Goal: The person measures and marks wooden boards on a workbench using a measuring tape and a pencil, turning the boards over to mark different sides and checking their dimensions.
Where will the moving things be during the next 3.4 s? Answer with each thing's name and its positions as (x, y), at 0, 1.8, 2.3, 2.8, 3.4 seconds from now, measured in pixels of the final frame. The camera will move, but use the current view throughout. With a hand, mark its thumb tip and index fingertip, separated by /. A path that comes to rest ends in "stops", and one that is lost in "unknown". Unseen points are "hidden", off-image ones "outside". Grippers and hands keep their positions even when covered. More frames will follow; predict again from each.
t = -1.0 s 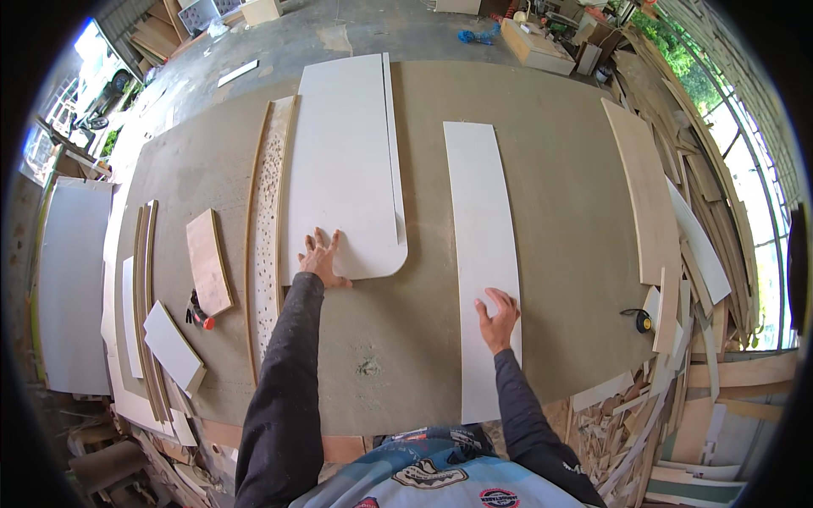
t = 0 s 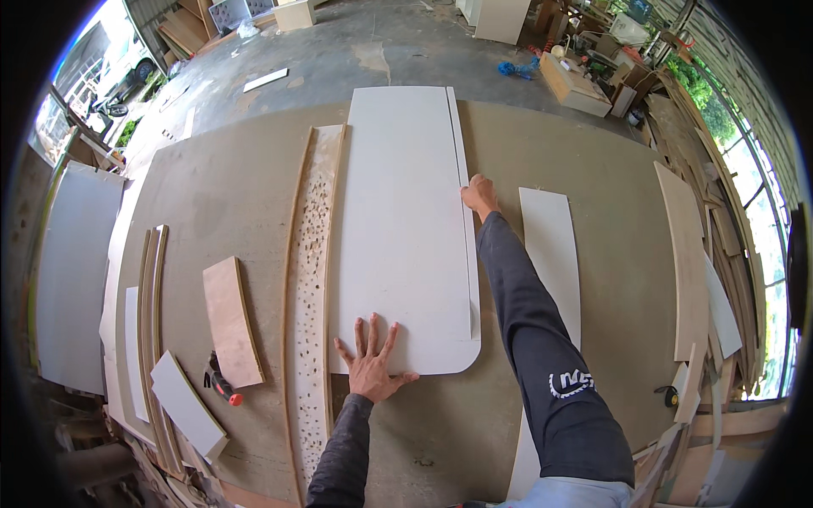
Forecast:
wide white board with rounded corner: (404, 222) (405, 232) (439, 303) (588, 405) (621, 380)
right hand: (466, 188)/(470, 187) (454, 159)/(459, 174) (492, 214)/(503, 223) (615, 326)/(619, 345) (645, 389)/(638, 386)

